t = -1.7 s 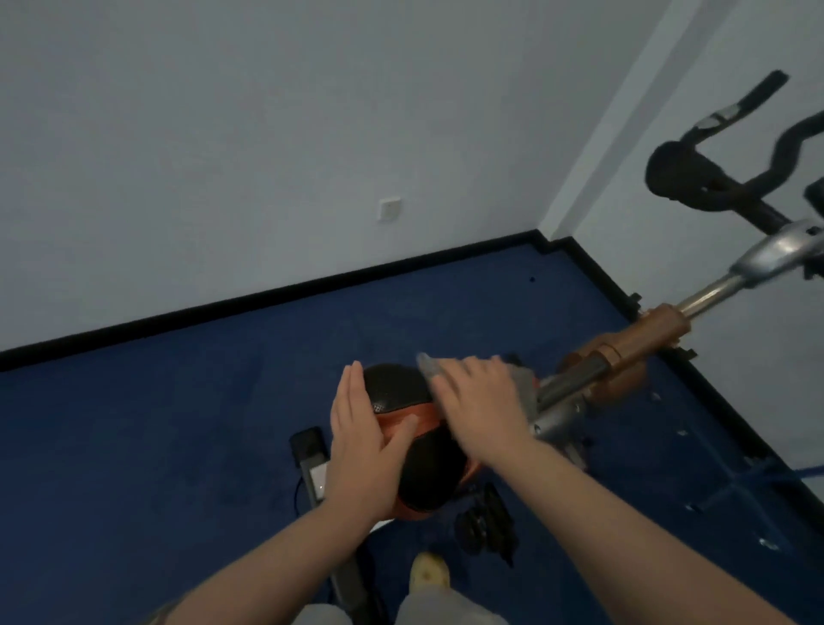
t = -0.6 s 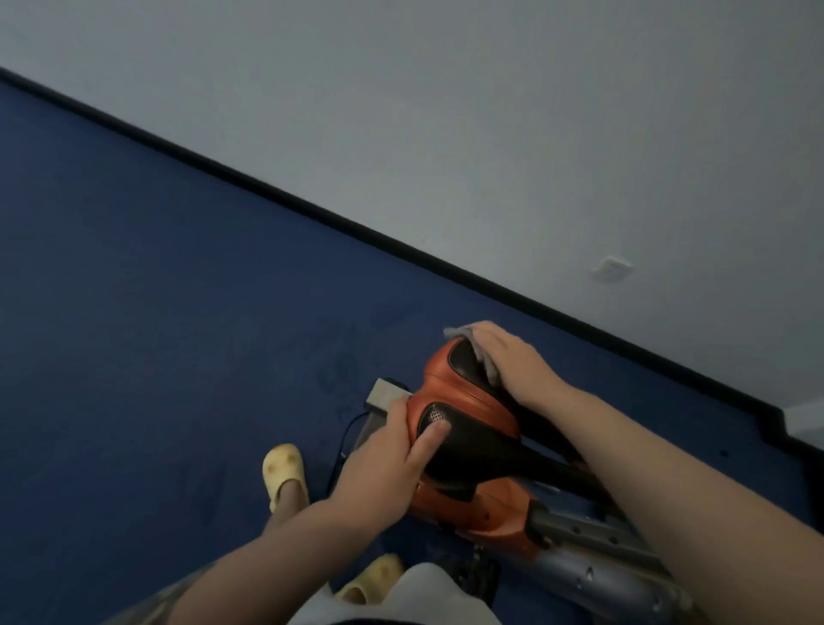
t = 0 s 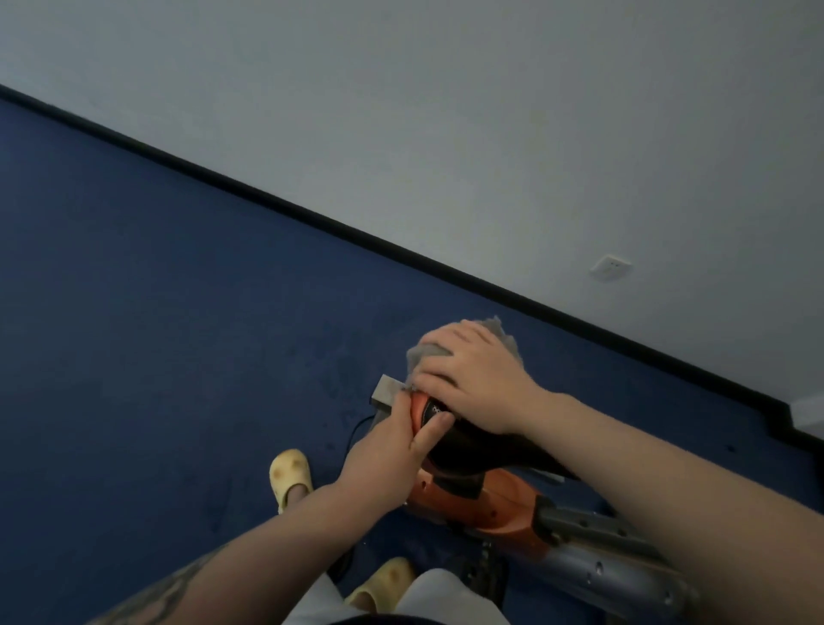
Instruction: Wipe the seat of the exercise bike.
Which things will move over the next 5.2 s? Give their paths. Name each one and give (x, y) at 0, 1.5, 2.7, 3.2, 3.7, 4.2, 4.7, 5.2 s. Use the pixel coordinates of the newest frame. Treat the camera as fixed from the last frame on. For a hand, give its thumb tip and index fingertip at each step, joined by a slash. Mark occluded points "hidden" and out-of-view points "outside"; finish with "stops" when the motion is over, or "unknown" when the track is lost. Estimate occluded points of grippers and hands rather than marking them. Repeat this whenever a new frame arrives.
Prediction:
gray cleaning cloth: (461, 348) (519, 385) (493, 400) (481, 399) (469, 407) (503, 402) (471, 396) (459, 402)
left hand: (451, 413)/(430, 394) (517, 347)/(518, 369) (516, 342)/(516, 367) (514, 344)/(518, 367) (510, 345)/(522, 359) (506, 344)/(524, 358) stops
right hand: (418, 375)/(412, 379) (502, 382)/(534, 374) (518, 388)/(560, 453) (498, 390)/(553, 443) (489, 401)/(547, 452) (521, 395)/(585, 442) (481, 386)/(530, 401) (470, 390)/(516, 451)

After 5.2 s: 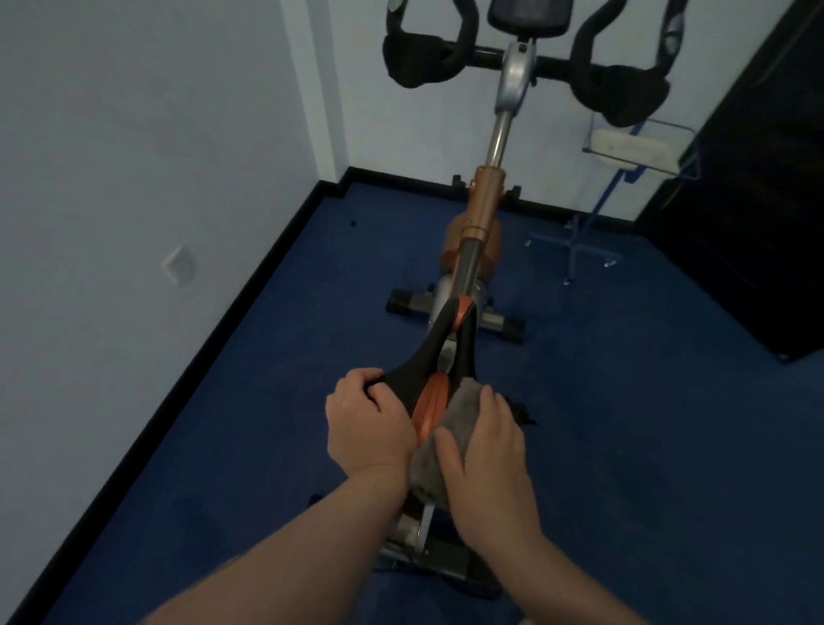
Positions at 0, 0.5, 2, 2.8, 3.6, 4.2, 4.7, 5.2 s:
gray cleaning cloth: (445, 436) (448, 385) (426, 381) (430, 388) (443, 398) (449, 415) (448, 431) (456, 406)
left hand: (368, 388)/(381, 371) (367, 389)/(383, 370) (364, 396)/(374, 377) (369, 384)/(379, 373) (373, 377)/(389, 368) (391, 384)/(393, 367) stops
right hand: (440, 424)/(480, 379) (452, 363)/(474, 361) (396, 380)/(396, 376) (408, 362)/(399, 363) (436, 388)/(463, 345) (445, 407)/(467, 367) (443, 422)/(475, 373) (463, 375)/(468, 368)

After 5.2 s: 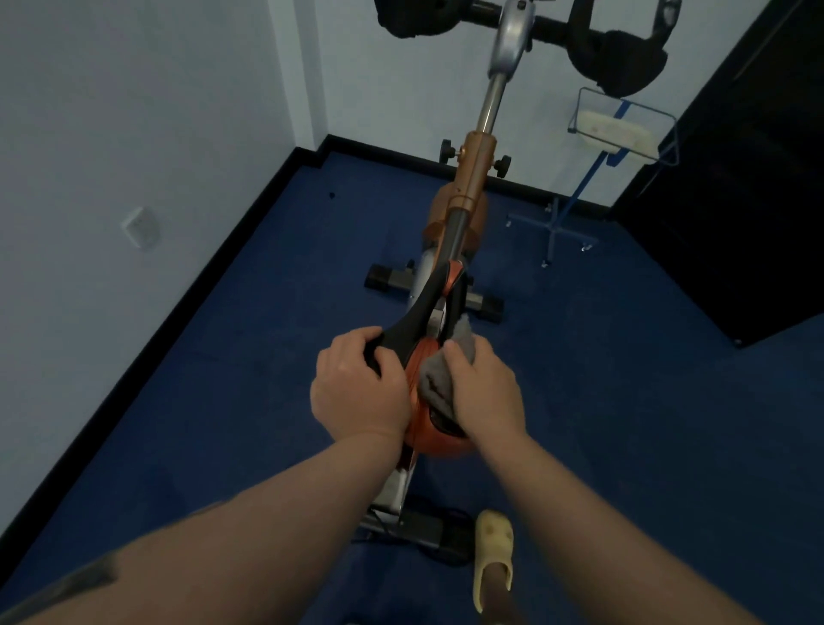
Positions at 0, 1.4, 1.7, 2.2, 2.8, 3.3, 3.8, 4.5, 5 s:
gray cleaning cloth: (443, 371) (433, 317) (379, 377) (394, 399) (411, 406) (394, 339) (370, 399) (429, 308) (432, 317)
left hand: (376, 348)/(380, 329) (344, 346)/(352, 343) (385, 403)/(332, 421) (469, 380)/(353, 431) (473, 382)/(395, 409) (479, 383)/(360, 423) (386, 412)/(361, 399) (375, 319)/(384, 340) (370, 320)/(381, 353)
right hand: (452, 339)/(456, 334) (411, 314)/(404, 314) (365, 371)/(335, 357) (380, 430)/(348, 438) (402, 434)/(373, 445) (371, 336)/(344, 335) (354, 401)/(319, 384) (421, 290)/(417, 257) (425, 311)/(466, 277)

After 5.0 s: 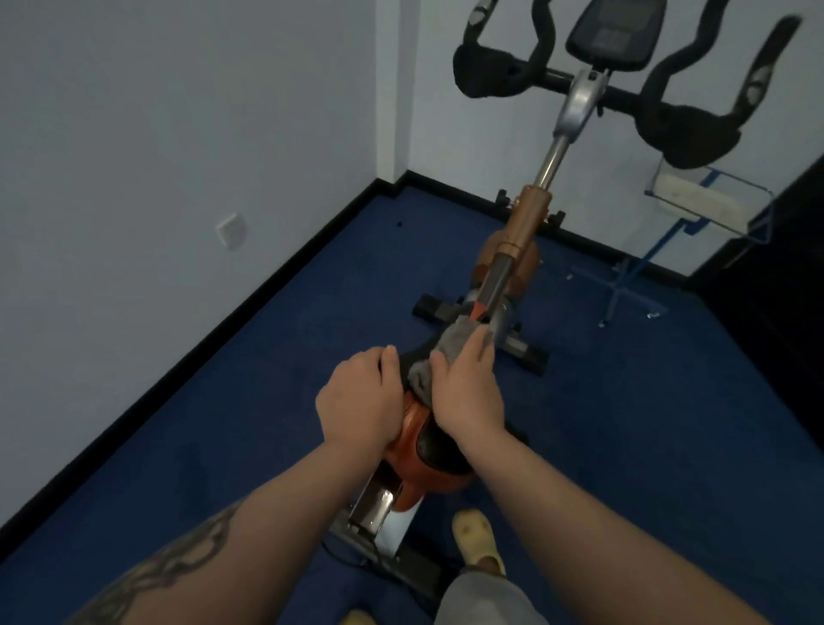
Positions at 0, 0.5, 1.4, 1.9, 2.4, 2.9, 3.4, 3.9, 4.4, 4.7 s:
gray cleaning cloth: (445, 354) (436, 407) (442, 442) (449, 400) (438, 382) (438, 395) (440, 367) (428, 396) (436, 387) (460, 321)
right hand: (439, 347)/(487, 322) (425, 398)/(452, 357) (454, 426)/(489, 422) (446, 372)/(476, 359) (433, 363)/(479, 334) (432, 376)/(473, 337) (442, 351)/(485, 325) (417, 390)/(463, 350) (428, 368)/(474, 332) (454, 296)/(463, 296)

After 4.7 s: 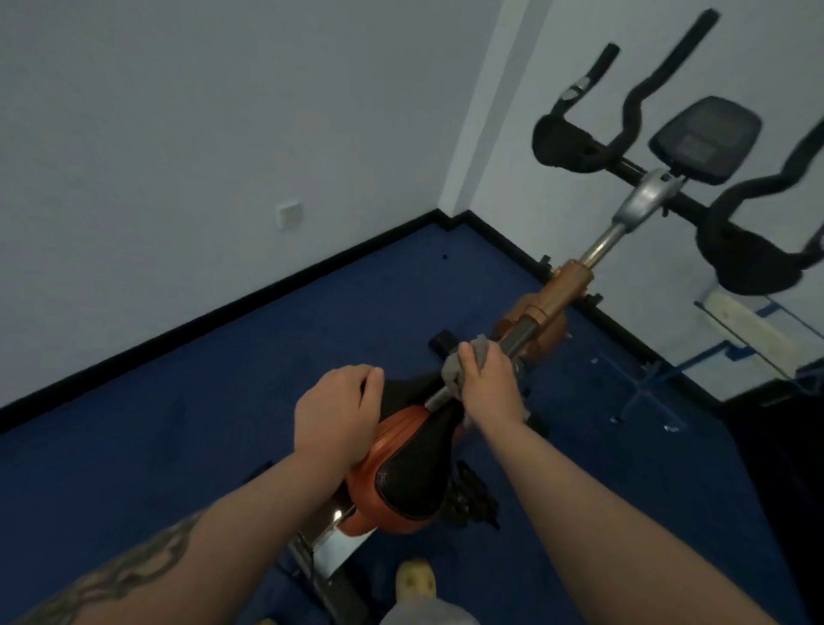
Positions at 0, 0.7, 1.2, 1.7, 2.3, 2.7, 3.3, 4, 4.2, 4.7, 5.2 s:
gray cleaning cloth: (463, 366) (420, 407) (370, 395) (378, 455) (391, 414) (409, 414) (401, 422) (445, 378) (423, 418) (394, 458) (434, 461)
left hand: (374, 366)/(380, 388) (352, 417)/(313, 396) (411, 462)/(307, 462) (434, 465)/(363, 460) (426, 468)/(320, 442) (388, 472)/(339, 436) (379, 408)/(368, 379) (382, 371)/(396, 382) (377, 371)/(393, 377) (376, 369)/(389, 387) (374, 371)/(390, 376)
right hand: (465, 341)/(475, 344) (408, 398)/(387, 379) (344, 391)/(318, 390) (328, 497)/(331, 489) (357, 393)/(327, 387) (388, 386)/(364, 378) (387, 388)/(379, 381) (459, 339)/(475, 330) (421, 389)/(472, 372) (408, 426)/(459, 406) (457, 436)/(448, 428)

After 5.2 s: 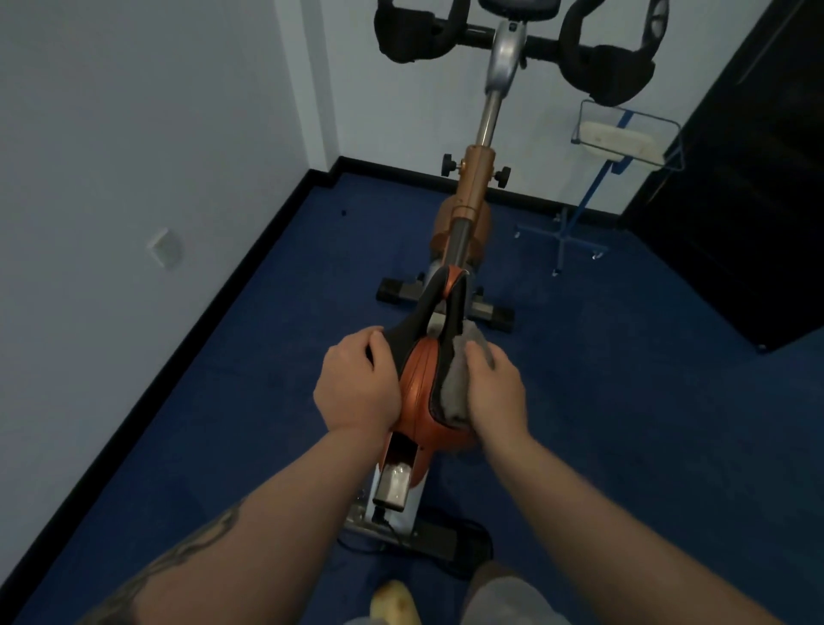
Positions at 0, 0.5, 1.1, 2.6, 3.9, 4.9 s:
gray cleaning cloth: (463, 374) (425, 396) (438, 346) (435, 346) (433, 376) (437, 367)
right hand: (471, 341)/(458, 341) (410, 375)/(434, 333) (443, 320)/(477, 296) (446, 319)/(478, 299) (433, 343)/(466, 310) (435, 337)/(470, 306)

